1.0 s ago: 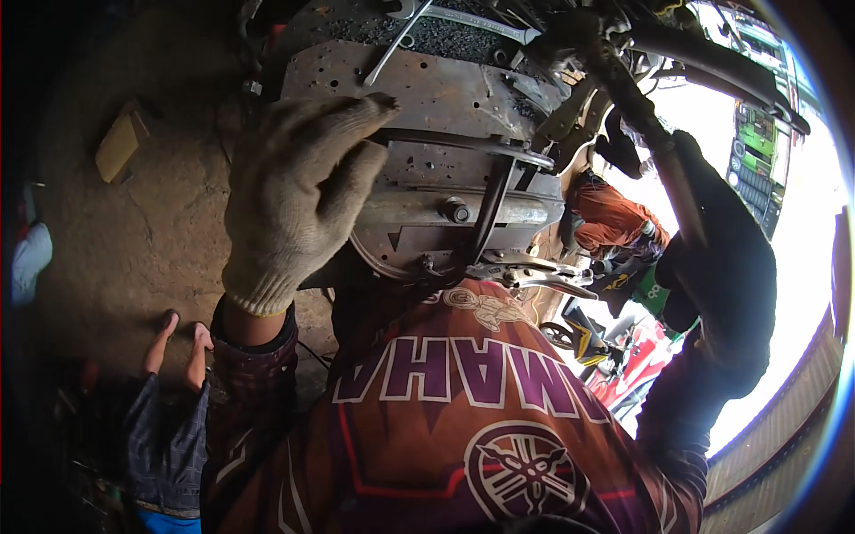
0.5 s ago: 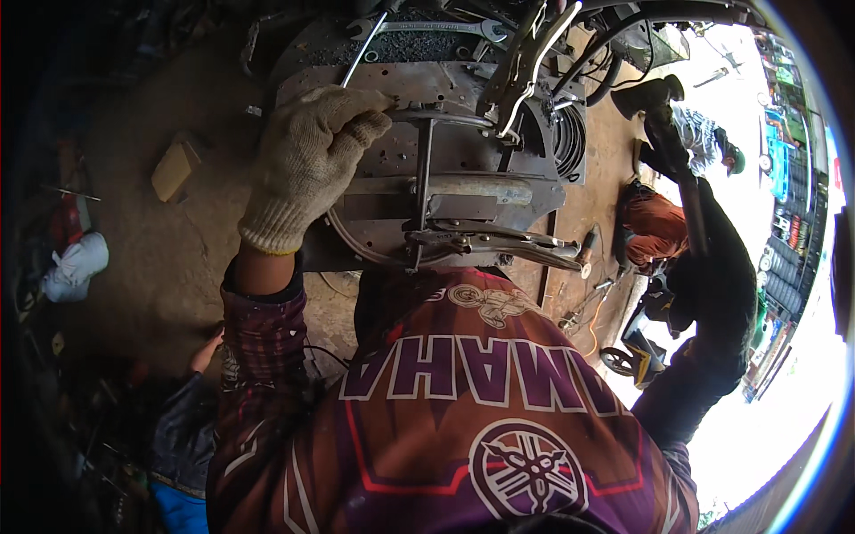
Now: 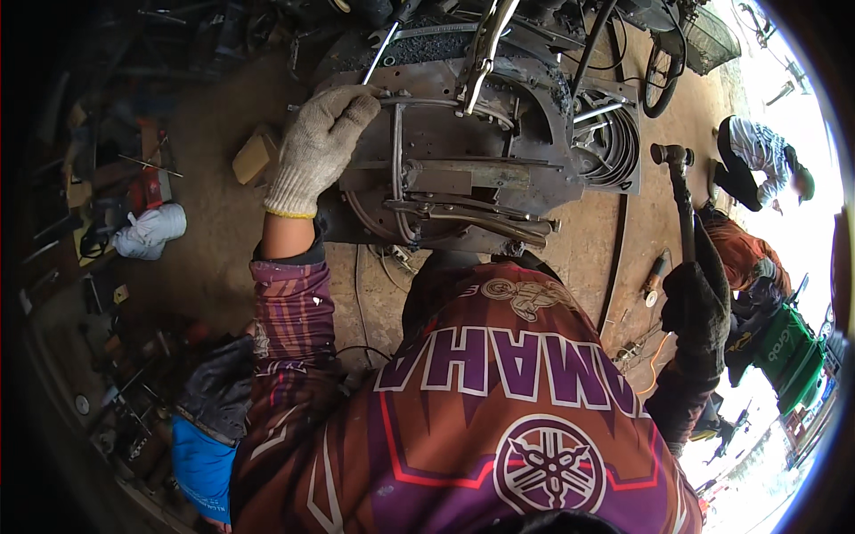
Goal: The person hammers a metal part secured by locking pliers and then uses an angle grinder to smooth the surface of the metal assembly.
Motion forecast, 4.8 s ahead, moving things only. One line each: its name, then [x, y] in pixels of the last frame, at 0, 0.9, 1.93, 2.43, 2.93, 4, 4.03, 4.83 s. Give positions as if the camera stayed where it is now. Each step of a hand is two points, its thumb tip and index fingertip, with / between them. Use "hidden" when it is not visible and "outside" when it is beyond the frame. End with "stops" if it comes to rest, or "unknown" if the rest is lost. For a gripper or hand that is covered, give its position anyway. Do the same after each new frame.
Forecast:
metal-handled hammer: [683, 207] [405, 195] [397, 195] [446, 184] [617, 190] [571, 166] [572, 165] [587, 171]
left hand: [373, 102]/[370, 92] [398, 101]/[402, 92] [401, 102]/[405, 94] [399, 103]/[401, 96] [382, 109]/[368, 89] [351, 138]/[339, 144] [351, 139]/[340, 145] [353, 143]/[342, 151]
right hand: [696, 262]/[693, 231] [444, 281]/[479, 222] [434, 288]/[471, 223] [444, 286]/[481, 222] [608, 302]/[629, 235] [580, 185]/[577, 170] [579, 183]/[577, 168] [594, 150]/[595, 144]

